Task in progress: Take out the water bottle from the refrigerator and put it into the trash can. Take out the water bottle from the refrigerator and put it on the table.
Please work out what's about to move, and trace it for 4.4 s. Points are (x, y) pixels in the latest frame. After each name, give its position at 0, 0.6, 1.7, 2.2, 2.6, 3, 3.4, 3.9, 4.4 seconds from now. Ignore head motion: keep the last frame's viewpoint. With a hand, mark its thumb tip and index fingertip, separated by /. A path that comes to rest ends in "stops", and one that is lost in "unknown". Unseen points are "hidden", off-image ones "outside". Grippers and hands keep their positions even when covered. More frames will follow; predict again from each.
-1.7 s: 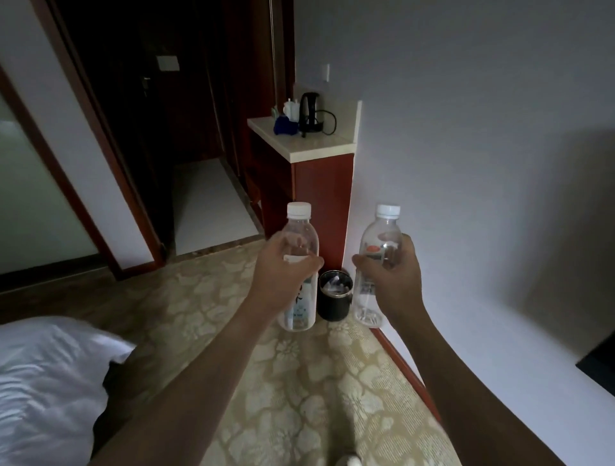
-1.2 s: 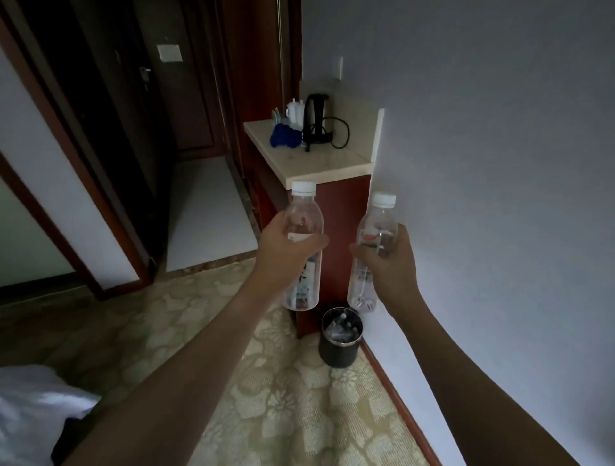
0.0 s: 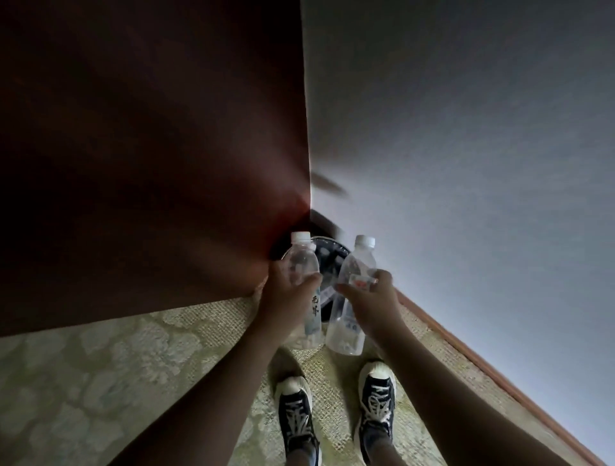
clear plastic bottle with white and green label: (302, 288) (312, 262) hidden hidden hidden hidden hidden hidden hidden
clear plastic bottle with red logo: (354, 295) (339, 266) hidden hidden hidden hidden hidden hidden hidden
right hand: (338, 287)/(359, 276) (329, 288)/(345, 271) unknown

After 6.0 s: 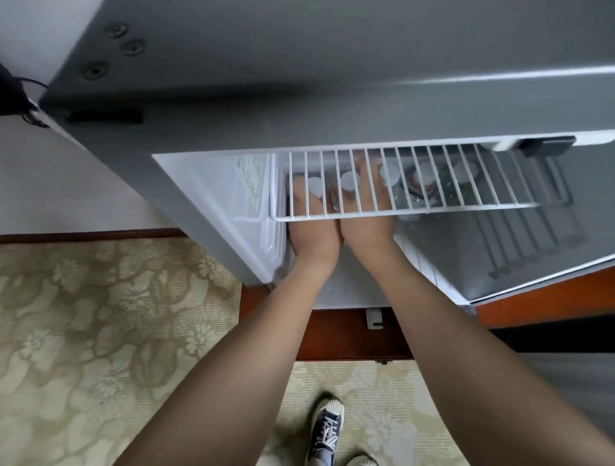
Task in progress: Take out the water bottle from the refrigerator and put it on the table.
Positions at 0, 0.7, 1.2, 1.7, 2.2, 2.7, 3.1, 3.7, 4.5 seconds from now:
white-capped water bottle: (314, 195) (328, 258) (400, 298) hidden hidden hidden hidden hidden outside
white-capped water bottle: (349, 192) (366, 262) (475, 320) hidden hidden hidden hidden hidden outside
left hand: (324, 199)/(331, 210) (349, 271)/(322, 239) (435, 327)/(412, 277) unknown
right hand: (344, 193)/(346, 195) (342, 280)/(360, 243) (432, 341)/(448, 314) unknown

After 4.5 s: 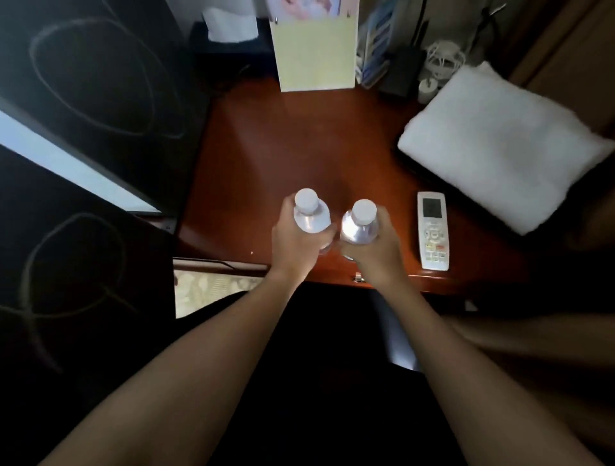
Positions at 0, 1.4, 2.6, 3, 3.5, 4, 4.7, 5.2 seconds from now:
white-capped water bottle: (311, 217) (319, 140) stops
white-capped water bottle: (359, 226) (354, 143) stops
white-capped water bottle: (66, 101) (66, 101) (66, 101) (66, 101) (66, 101) (66, 101) (65, 95) (14, 159)
white-capped water bottle: (100, 102) (100, 102) (100, 102) (100, 102) (100, 102) (100, 102) (95, 94) (42, 156)
left hand: (336, 225)/(311, 204) (325, 165)/(309, 153) unknown
right hand: (331, 242)/(357, 210) (327, 167)/(349, 136) unknown

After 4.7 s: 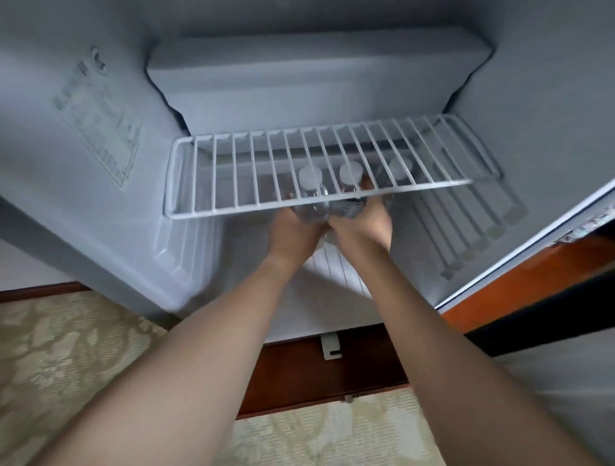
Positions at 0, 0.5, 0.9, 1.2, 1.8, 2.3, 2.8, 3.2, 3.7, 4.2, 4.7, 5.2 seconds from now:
white-capped water bottle: (310, 195) (292, 283) (348, 310) hidden hidden hidden hidden hidden outside outside (571, 259) (576, 237)
white-capped water bottle: (350, 191) (338, 273) (421, 321) hidden hidden hidden hidden hidden outside outside (607, 253) (597, 232)
left hand: (330, 222)/(320, 216) (317, 312)/(303, 294) (376, 360)/(369, 317) unknown
right hand: (328, 211)/(350, 188) (313, 301)/(325, 261) (380, 344)/(393, 298) unknown

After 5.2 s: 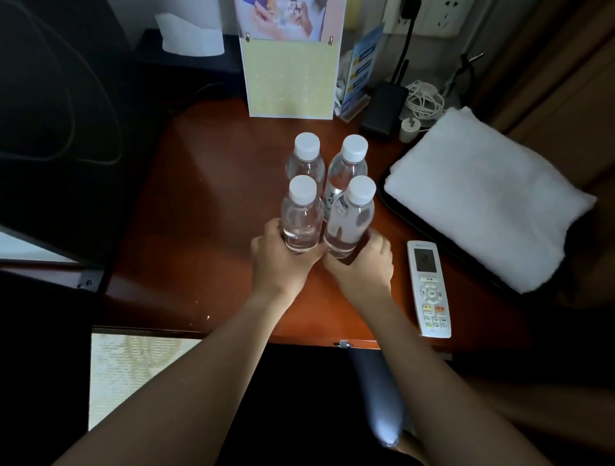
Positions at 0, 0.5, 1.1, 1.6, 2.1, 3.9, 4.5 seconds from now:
left hand: (329, 244)/(295, 226) (246, 252)/(157, 184) unknown
right hand: (323, 248)/(366, 228) (274, 273)/(340, 180) unknown

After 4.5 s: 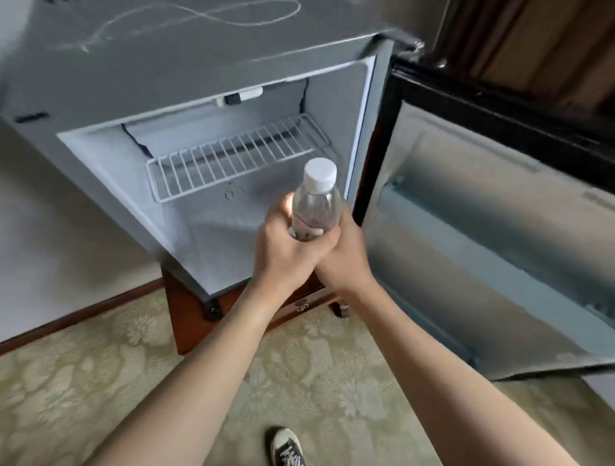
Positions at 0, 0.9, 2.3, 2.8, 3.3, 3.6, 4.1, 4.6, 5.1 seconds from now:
white-capped water bottle: (316, 207) hidden (588, 129) (467, 179) (450, 169) (455, 169) (455, 169) (455, 169) hidden
mini fridge door: (490, 231) (490, 231) (490, 231) (490, 231) (490, 231) (490, 231) (520, 227) (425, 264) (331, 237)

